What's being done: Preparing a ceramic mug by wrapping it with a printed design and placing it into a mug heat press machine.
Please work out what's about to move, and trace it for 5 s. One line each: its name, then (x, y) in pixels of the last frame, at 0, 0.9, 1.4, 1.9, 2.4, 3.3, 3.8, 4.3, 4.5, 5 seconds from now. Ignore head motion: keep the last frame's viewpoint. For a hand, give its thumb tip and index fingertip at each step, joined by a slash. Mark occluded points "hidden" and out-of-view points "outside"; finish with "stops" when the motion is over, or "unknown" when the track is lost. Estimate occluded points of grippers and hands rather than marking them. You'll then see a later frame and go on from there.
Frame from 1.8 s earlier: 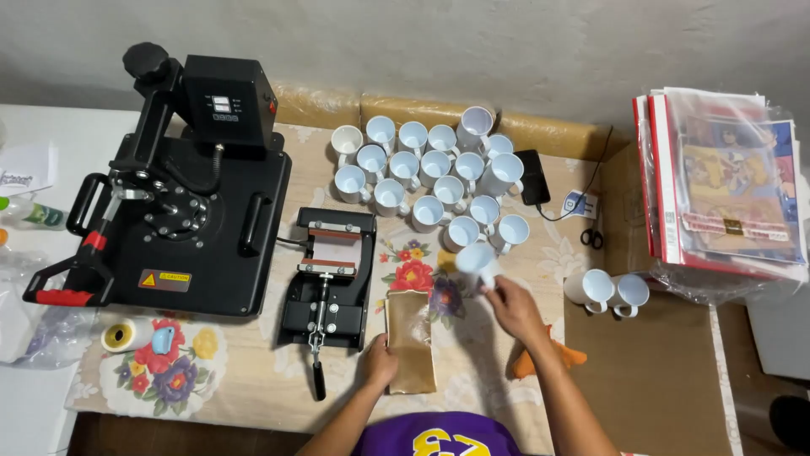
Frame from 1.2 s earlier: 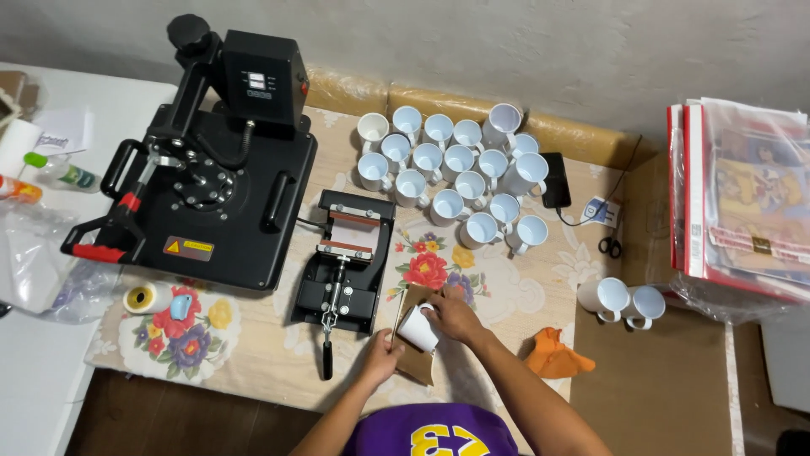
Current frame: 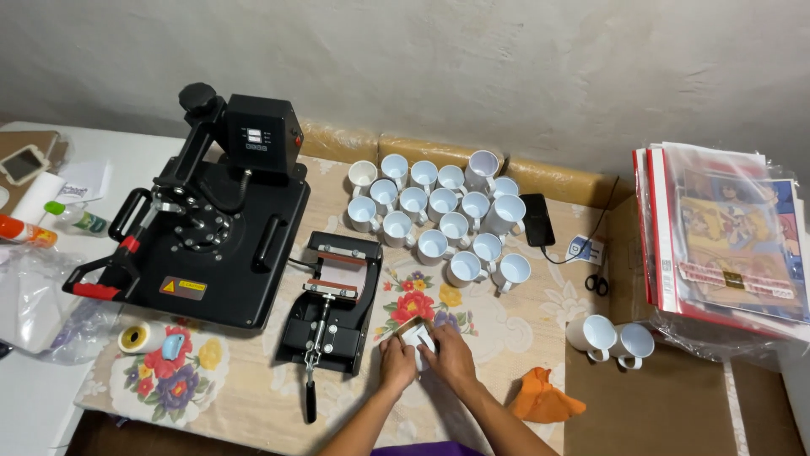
white ceramic mug: (416, 337) (437, 305) (410, 342) (377, 337) (341, 319) (406, 330) (413, 345) (387, 288) (384, 268) (389, 279)
brown wrapping sheet: (406, 334) (431, 309) (409, 354) (376, 351) (339, 332) (400, 341) (407, 355) (384, 298) (380, 275) (381, 281)
black mug press lever: (310, 402) (310, 402) (310, 402) (310, 402) (310, 402) (310, 402) (310, 402) (310, 402) (306, 386) (320, 383)
left hand: (407, 345)/(404, 341) (433, 311)/(422, 276) (413, 353)/(408, 314) (381, 354)/(383, 302) (350, 333)/(355, 291) (317, 191)/(285, 167) (306, 172)/(273, 141) (317, 294)/(315, 295) (329, 360)/(323, 362) (337, 378)/(332, 382)
right hand: (419, 345)/(430, 342) (459, 299)/(461, 304) (428, 360)/(444, 346) (399, 337)/(412, 330) (344, 343)/(370, 322) (407, 348)/(426, 358) (414, 362)/(427, 369) (388, 305)/(406, 308) (388, 290)/(406, 287) (394, 296)/(401, 283)

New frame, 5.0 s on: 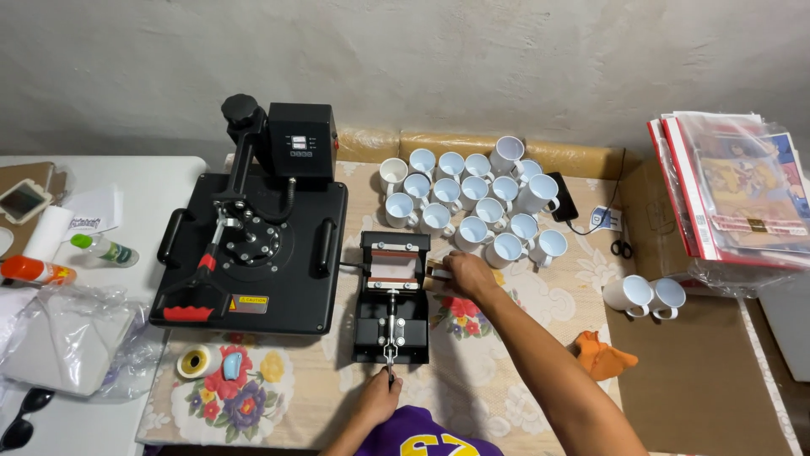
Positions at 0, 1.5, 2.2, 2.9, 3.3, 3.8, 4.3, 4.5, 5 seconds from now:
white ceramic mug: (439, 274) (429, 270) (426, 269) (423, 269) stops
brown wrapping sheet: (432, 276) (420, 269) (416, 268) (414, 267) stops
right hand: (446, 289)/(452, 276) (441, 285)/(442, 272) (436, 281)/(435, 271) (431, 280)/(429, 270) (433, 278)/(428, 268) (432, 277)/(429, 271) (432, 277)/(428, 268) (430, 278)/(427, 268) (422, 274)/(425, 266)

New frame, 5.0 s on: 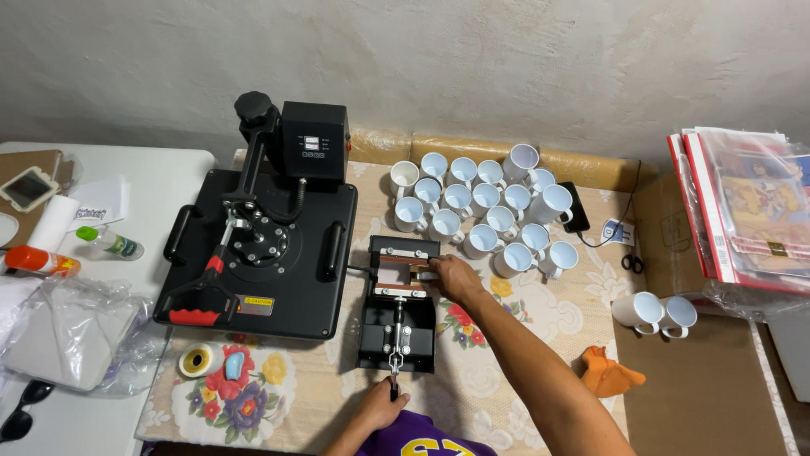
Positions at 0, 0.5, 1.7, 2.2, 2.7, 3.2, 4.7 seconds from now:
white ceramic mug: (427, 276) (423, 275) (394, 273) (405, 264) stops
brown wrapping sheet: (416, 274) (414, 272) (386, 273) (396, 264) (396, 264) (396, 264) hidden
orange cloth: (610, 375) (610, 375) (610, 375) (610, 375) (620, 364) (530, 326) (425, 343)
black mug press lever: (394, 391) (393, 392) (394, 396) (400, 388) (402, 349) (402, 287) (401, 286)
left hand: (409, 393)/(399, 396) (408, 394)/(399, 396) (409, 405)/(399, 399) (428, 405)/(403, 364) (423, 343)/(403, 330) (409, 280)/(409, 290) (404, 278)/(402, 289)
right hand: (429, 282)/(433, 274) (425, 284)/(428, 272) (396, 279)/(399, 269) (488, 312)/(506, 296) (608, 361)/(660, 378) (541, 336)/(543, 319) (435, 318)/(445, 302)

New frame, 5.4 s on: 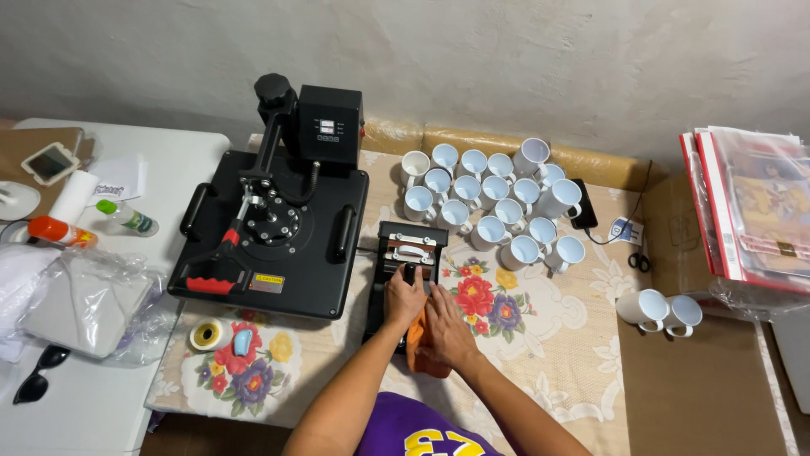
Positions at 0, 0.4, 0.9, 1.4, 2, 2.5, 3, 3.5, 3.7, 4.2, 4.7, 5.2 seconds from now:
orange cloth: (424, 347) (412, 335) (412, 330) (417, 337) (421, 348) (424, 351) (424, 352) (421, 356) (423, 349) (429, 353) stops
left hand: (418, 268)/(416, 276) (413, 267)/(412, 275) (413, 253)/(414, 273) stops
right hand: (417, 354)/(423, 300) (413, 338)/(414, 316) (417, 334)/(414, 309) (403, 347)/(422, 313) (396, 350)/(408, 312) (410, 348)/(414, 311) (419, 318)/(412, 304) (411, 331)/(414, 310) (418, 348)/(417, 310) stops

